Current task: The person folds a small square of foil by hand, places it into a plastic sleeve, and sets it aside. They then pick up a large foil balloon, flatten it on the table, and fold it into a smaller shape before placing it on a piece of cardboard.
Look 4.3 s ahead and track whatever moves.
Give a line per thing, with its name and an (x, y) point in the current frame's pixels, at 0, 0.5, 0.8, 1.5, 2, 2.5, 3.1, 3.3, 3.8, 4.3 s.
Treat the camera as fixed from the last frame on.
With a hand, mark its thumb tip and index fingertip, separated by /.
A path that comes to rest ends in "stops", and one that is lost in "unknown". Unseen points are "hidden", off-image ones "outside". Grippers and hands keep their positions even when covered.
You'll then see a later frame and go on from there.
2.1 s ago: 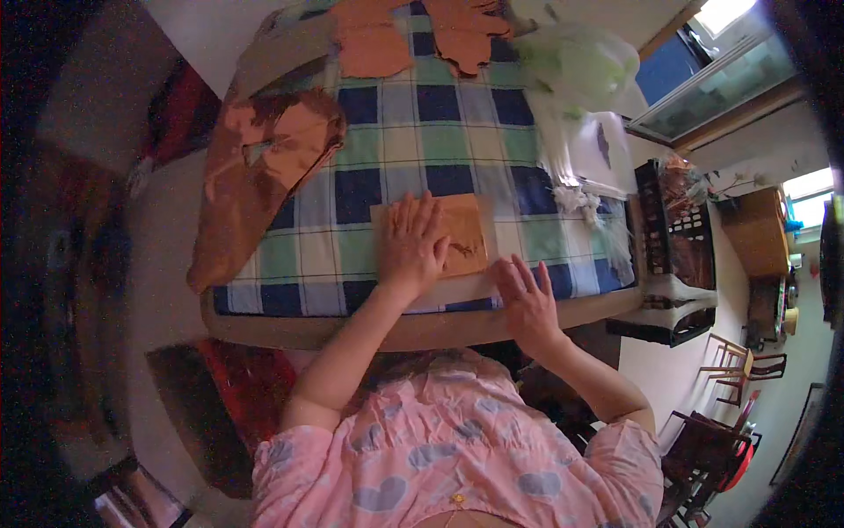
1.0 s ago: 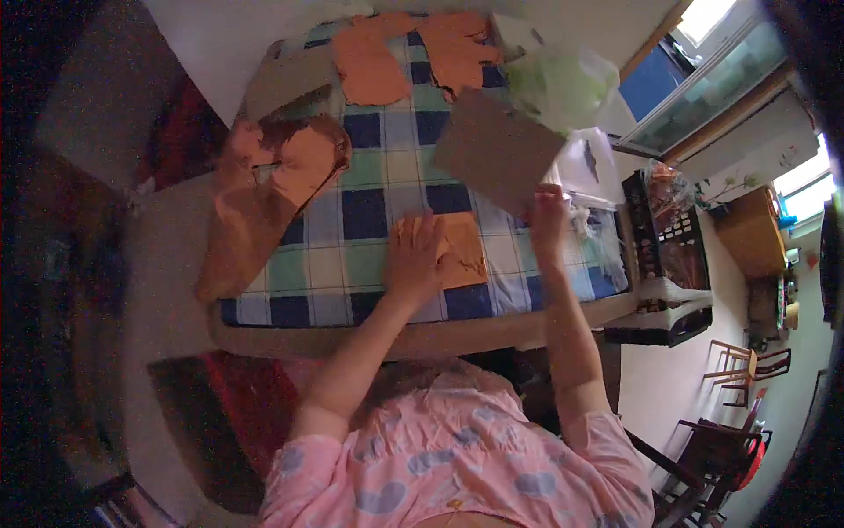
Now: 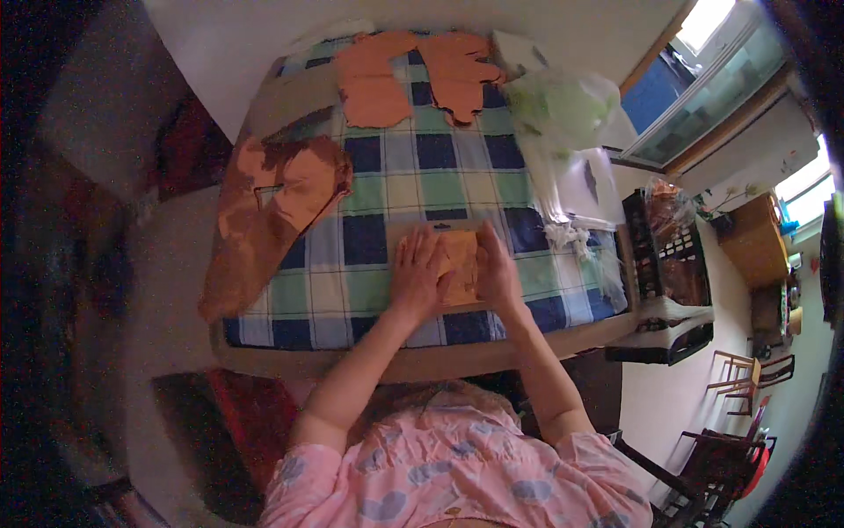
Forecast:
small white ribbon bundle: hidden hidden hidden hidden hidden hidden hidden hidden (559, 240) (558, 261)
left hand: (449, 273)/(441, 240) (446, 275)/(439, 244) (389, 253)/(384, 228) (433, 264)/(428, 237) (448, 278)/(440, 241) stops
right hand: (484, 253)/(487, 223) (460, 257)/(455, 234) (455, 262)/(455, 234) (454, 263)/(449, 232) (454, 262)/(460, 231) (368, 403)/(323, 361) (416, 430)/(373, 408) (441, 440)/(398, 425) (564, 245)/(569, 242) (562, 267)/(568, 267)

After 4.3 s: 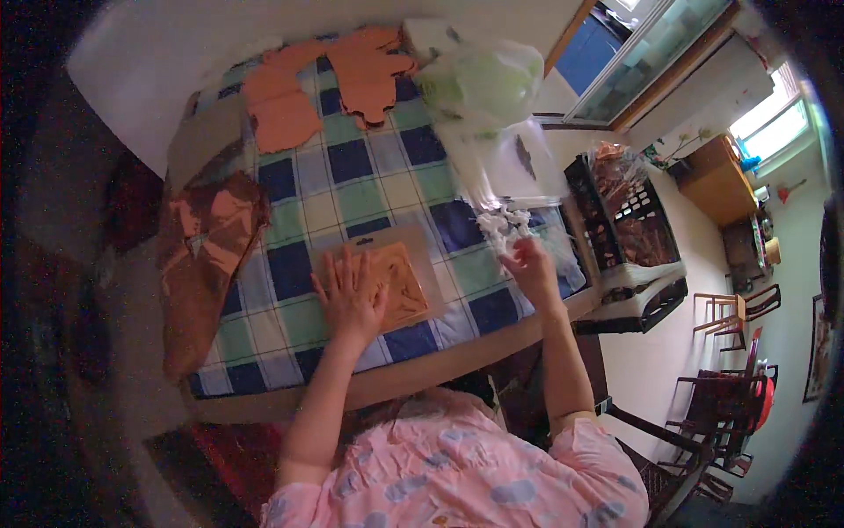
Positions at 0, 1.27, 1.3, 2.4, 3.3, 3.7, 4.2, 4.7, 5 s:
clear plastic sleeve with printed text: hidden hidden hidden hidden (525, 163) (539, 154) (339, 184) (369, 227) (360, 223)
small white ribbon bundle: (502, 248) (422, 274) (422, 274) hidden hidden hidden hidden hidden hidden
right hand: (507, 255)/(514, 253) (423, 256)/(413, 279) (424, 255)/(414, 278) (420, 309)/(407, 279) (482, 170)/(489, 159) (536, 154)/(534, 153) (378, 172)/(369, 167) (438, 227)/(439, 221) (418, 249)/(420, 238)

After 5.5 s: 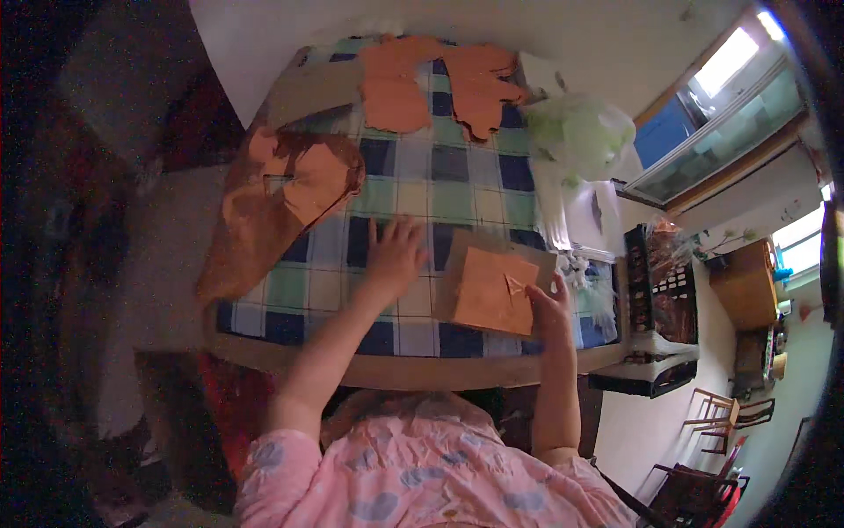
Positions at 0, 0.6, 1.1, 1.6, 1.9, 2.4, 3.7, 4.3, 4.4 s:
folded copper foil balloon: (496, 290) (494, 308) (448, 307) (449, 305) (443, 302) (444, 290) (448, 281) stops
brown cardboard backing card: (494, 285) (495, 302) (449, 304) (450, 303) (440, 293) (441, 288) stops
clear plastic sleeve with printed text: (435, 211) (431, 221) (434, 235) (442, 246) stops
left hand: (423, 249)/(417, 224) (434, 241)/(435, 231) (438, 258)/(438, 248) (451, 262)/(449, 257) (445, 269)/(443, 259) (390, 291)/(389, 282) (395, 305)/(396, 292) (400, 294)/(399, 292) (399, 294)/(397, 292)
right hand: (529, 288)/(543, 272) (527, 303)/(546, 281) (497, 291)/(511, 268) (501, 292)/(501, 278) (497, 286)/(503, 270) (445, 320)/(444, 288) (445, 308)/(430, 281) stops

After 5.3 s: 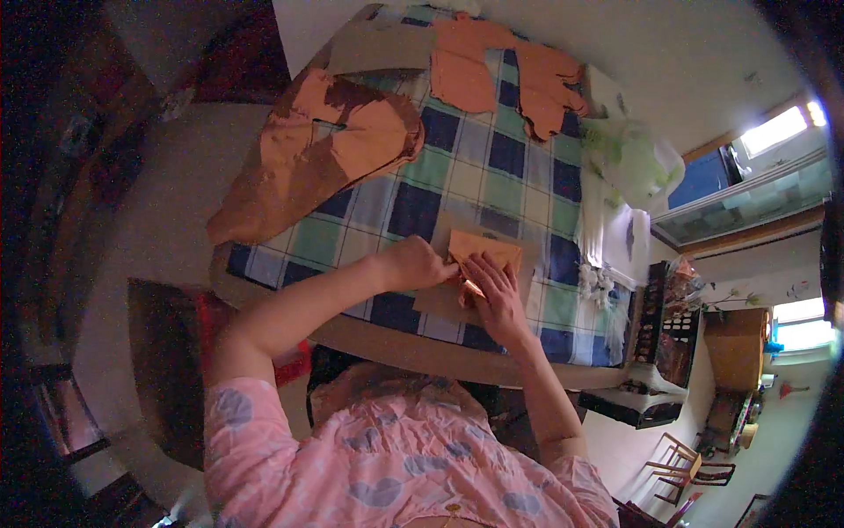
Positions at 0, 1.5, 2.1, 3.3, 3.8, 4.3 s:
left hand: (441, 275)/(443, 268) (438, 283)/(441, 270) (437, 276)/(448, 266) (440, 301)/(446, 281) (440, 303)/(450, 283) (430, 306)/(447, 285)

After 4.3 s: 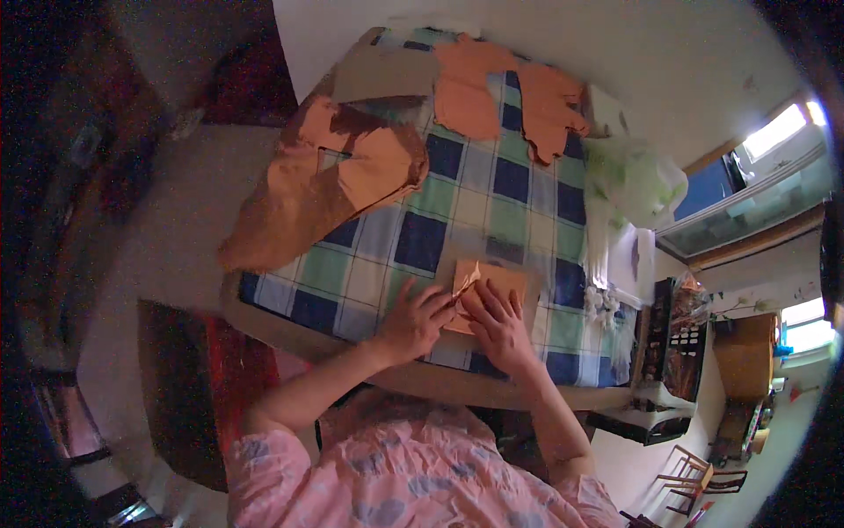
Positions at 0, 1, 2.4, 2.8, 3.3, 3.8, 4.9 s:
left hand: (436, 333)/(453, 312) (461, 308)/(463, 276) (459, 305)/(465, 278) (456, 303)/(464, 274) (461, 298)/(467, 272) (461, 294)/(465, 267) (462, 311)/(469, 277)
right hand: (475, 325)/(469, 299) (469, 327)/(466, 300) (527, 294)/(530, 280) (527, 323)/(536, 303) (480, 355)/(478, 321) (479, 296)/(484, 267) (480, 297)/(487, 269)

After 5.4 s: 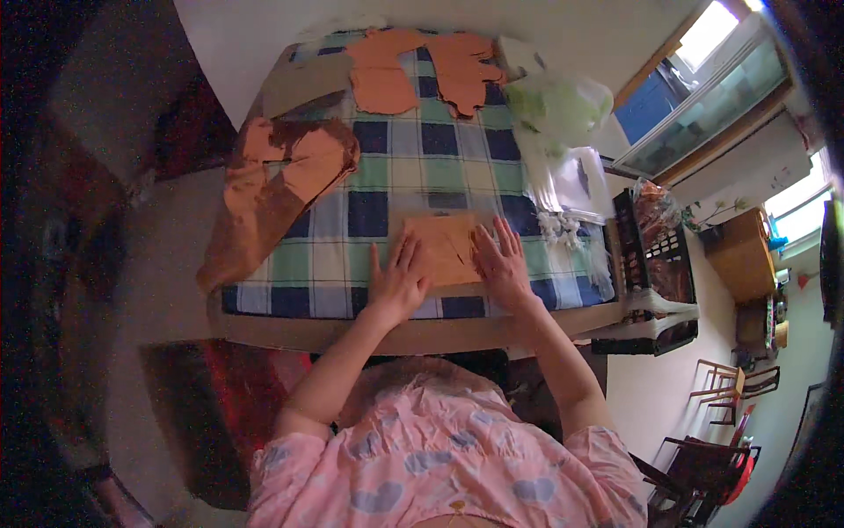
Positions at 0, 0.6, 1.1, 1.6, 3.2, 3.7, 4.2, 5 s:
folded copper foil balloon: (442, 251) (442, 252) (440, 249) (443, 239) (441, 213) (440, 255) stops
brown cardboard backing card: (442, 252) (442, 253) (440, 250) (441, 242) (440, 214) (437, 249) stops
clear plastic sleeve with printed text: (446, 216) (446, 216) (446, 216) (444, 214) (442, 210) (439, 252) stops
right hand: (478, 256)/(478, 230) (475, 306)/(464, 282) (461, 293)/(443, 265) (470, 276)/(445, 249) (444, 261)/(441, 247) (475, 301)/(472, 288) (589, 283)/(593, 281) (508, 308)/(511, 305)

